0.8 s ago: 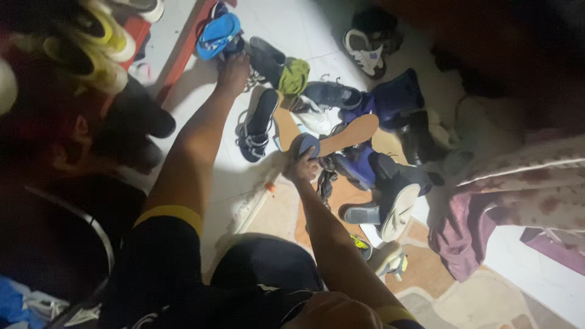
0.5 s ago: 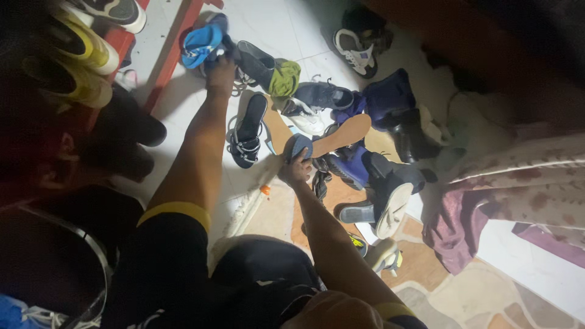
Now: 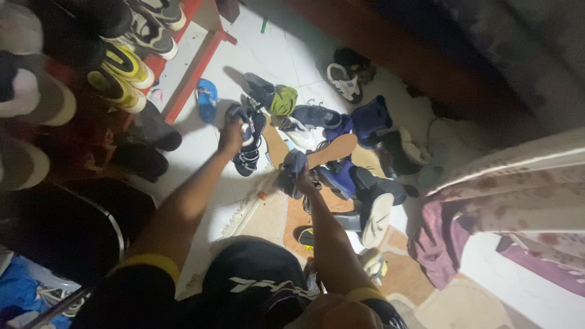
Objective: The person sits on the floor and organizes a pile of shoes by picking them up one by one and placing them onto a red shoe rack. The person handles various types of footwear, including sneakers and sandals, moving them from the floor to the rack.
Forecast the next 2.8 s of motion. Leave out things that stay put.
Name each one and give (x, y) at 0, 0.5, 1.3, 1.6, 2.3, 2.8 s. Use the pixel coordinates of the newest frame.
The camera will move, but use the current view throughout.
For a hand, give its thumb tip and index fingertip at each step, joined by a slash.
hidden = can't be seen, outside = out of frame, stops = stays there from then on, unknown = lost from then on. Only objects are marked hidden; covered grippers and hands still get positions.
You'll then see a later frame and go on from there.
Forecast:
navy sneaker with white trim: (292, 172) (340, 203) (369, 231) (376, 229) (335, 230) (328, 230)
navy sneaker with white trim: (239, 123) (312, 184) (336, 217) (325, 197) (185, 152) (165, 104)
left hand: (243, 124)/(243, 120) (311, 204)/(301, 194) (346, 262)/(343, 238) (323, 235)/(326, 228) (198, 165)/(199, 152) (182, 112)/(181, 109)
right hand: (286, 173)/(300, 161) (354, 206)/(344, 194) (397, 245)/(371, 226) (401, 243)/(375, 220) (358, 237)/(334, 226) (348, 238)/(330, 229)

